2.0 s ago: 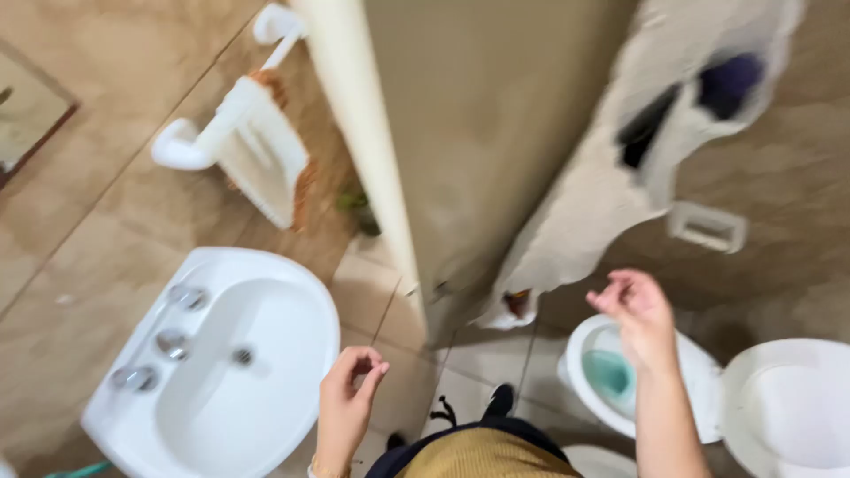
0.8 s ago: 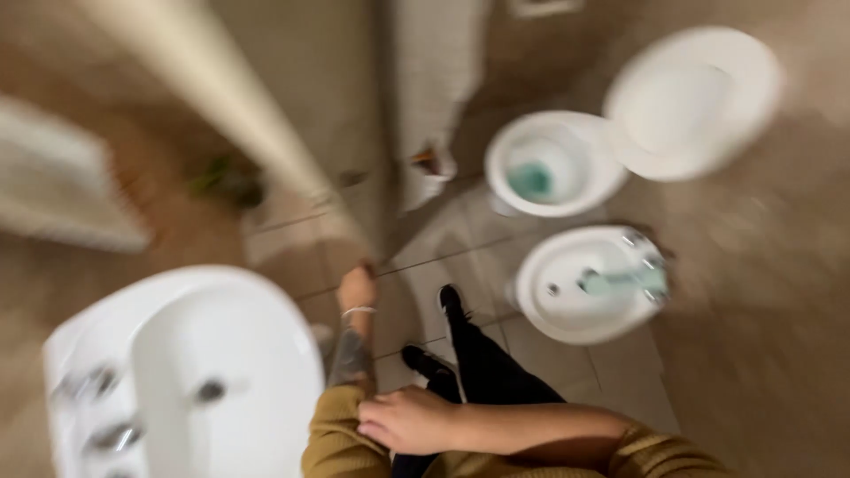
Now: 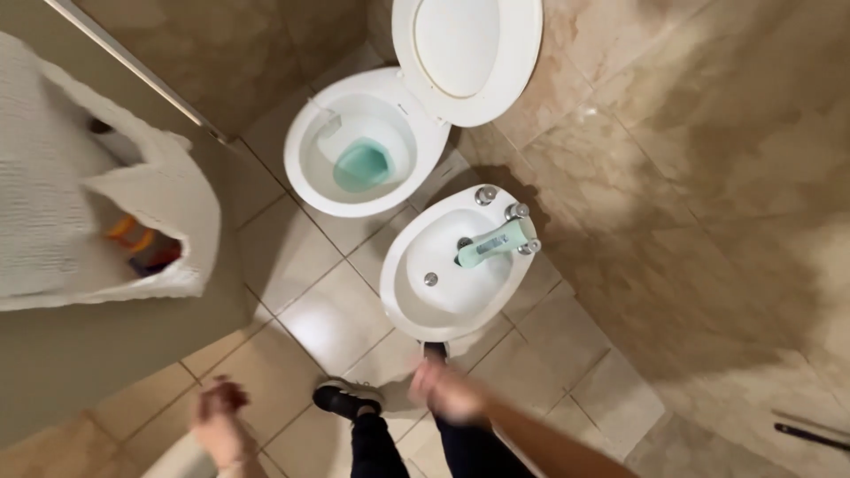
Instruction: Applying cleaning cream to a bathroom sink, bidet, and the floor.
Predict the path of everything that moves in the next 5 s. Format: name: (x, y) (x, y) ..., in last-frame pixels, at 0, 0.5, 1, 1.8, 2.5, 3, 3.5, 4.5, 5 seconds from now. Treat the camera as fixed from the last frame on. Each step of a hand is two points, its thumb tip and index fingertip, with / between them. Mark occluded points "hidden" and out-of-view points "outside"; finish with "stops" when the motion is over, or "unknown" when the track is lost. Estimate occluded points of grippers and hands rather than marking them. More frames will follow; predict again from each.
pale green Cif cream bottle: (495, 243) (499, 247) (510, 292) (513, 315) (587, 235) (608, 195) (600, 156) (613, 178) (610, 198)
left hand: (219, 384)/(229, 383) (480, 392)/(479, 391) (438, 303)/(446, 310) (438, 309)/(460, 309) (570, 256)/(577, 203) (589, 156)/(578, 127) (586, 188)/(582, 141) (574, 156)/(573, 149) (587, 170)/(589, 181)
right hand: (445, 372)/(438, 354) (514, 240)/(537, 222) (550, 302)/(558, 275) (567, 306)/(558, 300) (571, 251)/(613, 217) (584, 209)/(603, 175) (582, 166)/(593, 148) (599, 195)/(620, 171) (596, 203)/(606, 185)

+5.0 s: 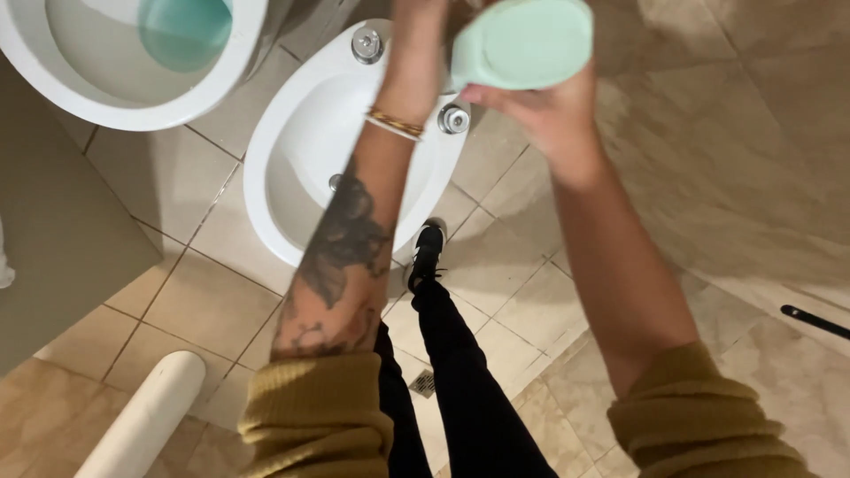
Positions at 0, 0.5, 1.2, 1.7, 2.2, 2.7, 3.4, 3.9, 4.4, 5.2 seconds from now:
pale green Cif cream bottle: (515, 46) (513, 37) (546, 60) (561, 74) (531, 73) (510, 118) (501, 232) (519, 222) (514, 213) (416, 241)
left hand: outside/(480, 1) (467, 4)/(471, 22) (502, 85)/(488, 19) (470, 31)/(487, 52) (506, 103)/(490, 48) (487, 134)/(482, 111) (441, 196)/(455, 184) (466, 194)/(471, 191) (459, 186)/(468, 198) (407, 252)/(374, 220)
right hand: (474, 72)/(495, 19) (487, 43)/(504, 26) (527, 73)/(557, 37) (506, 108)/(527, 68) (498, 87)/(524, 56) (485, 132)/(522, 102) (480, 240)/(505, 224) (476, 241)/(500, 223) (463, 225)/(499, 189) (384, 267)/(394, 248)

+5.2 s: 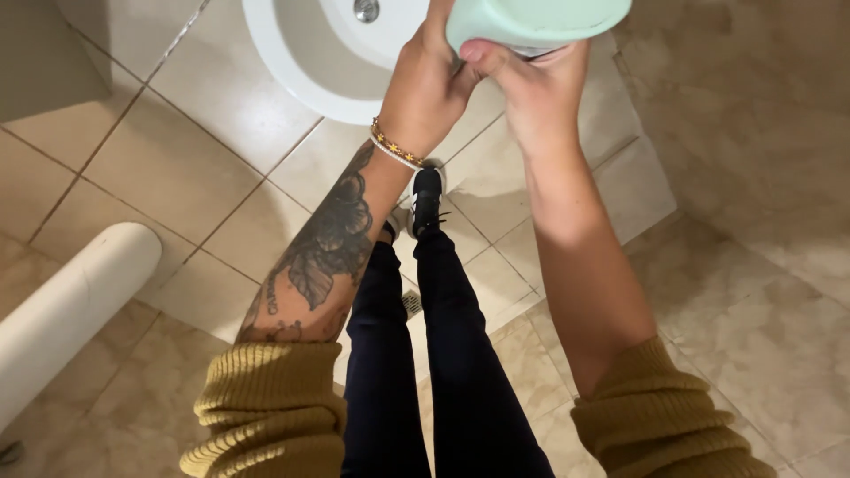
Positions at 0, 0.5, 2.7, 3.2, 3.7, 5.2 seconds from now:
pale green Cif cream bottle: (525, 23) (369, 49) outside outside outside (242, 144)
left hand: (486, 64)/outside (364, 98)/(290, 20) outside outside outside (277, 160)/(250, 111)
right hand: (473, 49)/(497, 16) (336, 100)/(358, 33) unknown

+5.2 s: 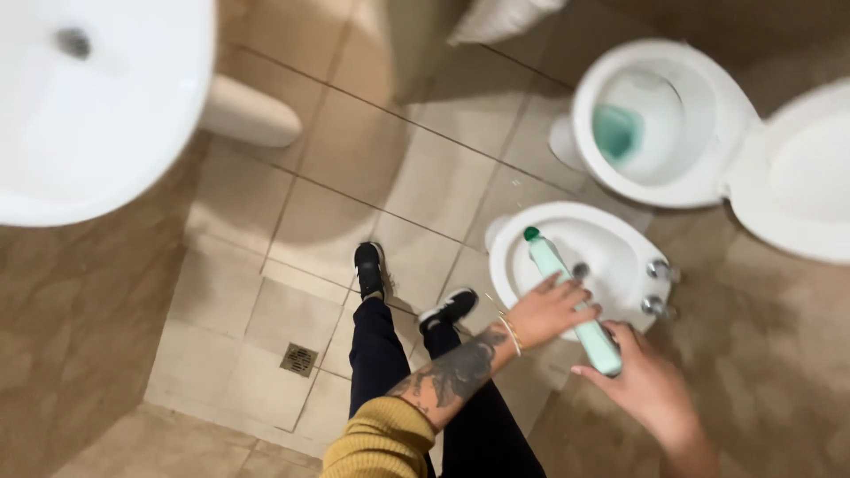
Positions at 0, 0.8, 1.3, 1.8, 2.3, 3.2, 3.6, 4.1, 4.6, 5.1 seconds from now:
pale green Cif cream bottle: (574, 303) (191, 188) (143, 117) (152, 100) (156, 92) (139, 86) (138, 84) (131, 86) (147, 91) (141, 85)
left hand: (571, 316)/(595, 308) (189, 197)/(210, 187) (129, 106)/(157, 125) (129, 84)/(172, 102) (155, 93)/(169, 101) (139, 95)/(140, 98) (146, 96)/(140, 99) (130, 91)/(131, 98) (149, 98)/(151, 107) (149, 96)/(146, 99)
right hand: (575, 366)/(609, 323) (180, 168)/(223, 165) outside outside (133, 79)/(158, 102) (127, 84)/(138, 91) (119, 82)/(138, 87) (112, 78)/(131, 85) (125, 88)/(141, 96) (122, 85)/(137, 91)

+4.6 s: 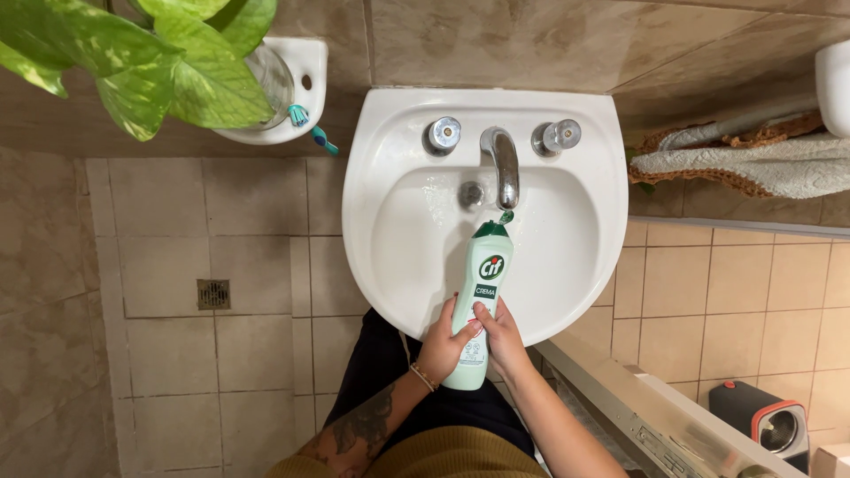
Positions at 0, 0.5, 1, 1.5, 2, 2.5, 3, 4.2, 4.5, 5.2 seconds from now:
pale green Cif cream bottle: (478, 307) (480, 302) (481, 295) (482, 293) (482, 292) (482, 297) (497, 316) (479, 294) stops
left hand: (478, 322)/(463, 293) (478, 318)/(468, 291) (479, 313)/(468, 287) (481, 312)/(469, 283) (481, 313)/(468, 281) (483, 318)/(466, 284) (493, 345)/(478, 301) (473, 307)/(465, 294) stops
right hand: (477, 303)/(470, 291) (478, 298)/(472, 290) (479, 292)/(475, 284) (481, 290)/(476, 283) (482, 291)/(474, 280) (483, 296)/(475, 281) (490, 314)/(503, 287) (473, 296)/(476, 280) stops

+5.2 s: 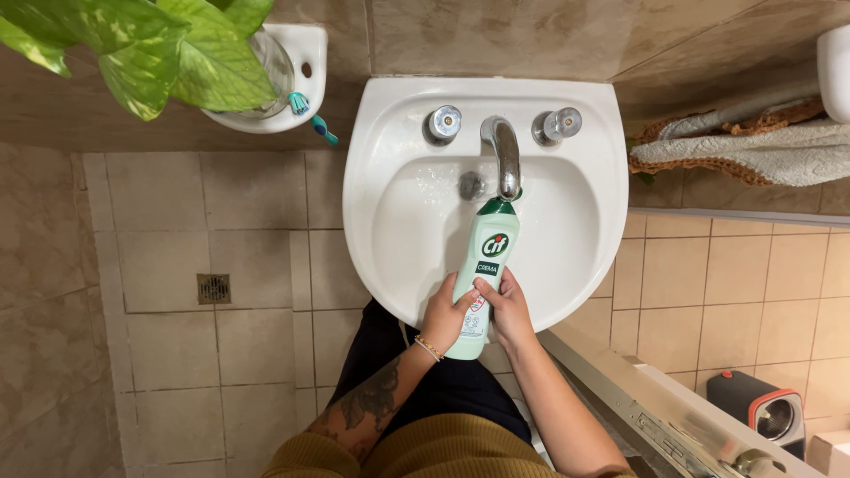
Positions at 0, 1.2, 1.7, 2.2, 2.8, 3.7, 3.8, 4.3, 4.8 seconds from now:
pale green Cif cream bottle: (481, 279) (483, 279) (483, 279) (482, 280) (482, 279) (515, 288) (524, 289) (533, 291) (758, 328)
left hand: (476, 292)/(467, 277) (478, 292)/(469, 271) (479, 291)/(469, 270) (478, 292)/(469, 269) (478, 291)/(470, 268) (496, 330)/(482, 288) (504, 330)/(489, 286) (514, 332)/(502, 285) (465, 281)/(449, 243)
right hand: (478, 280)/(477, 265) (480, 281)/(482, 260) (480, 280)/(483, 258) (480, 281)/(483, 258) (480, 281)/(484, 257) (510, 284)/(584, 237) (515, 282)/(594, 236) (539, 274)/(582, 246) (601, 269)/(653, 239)

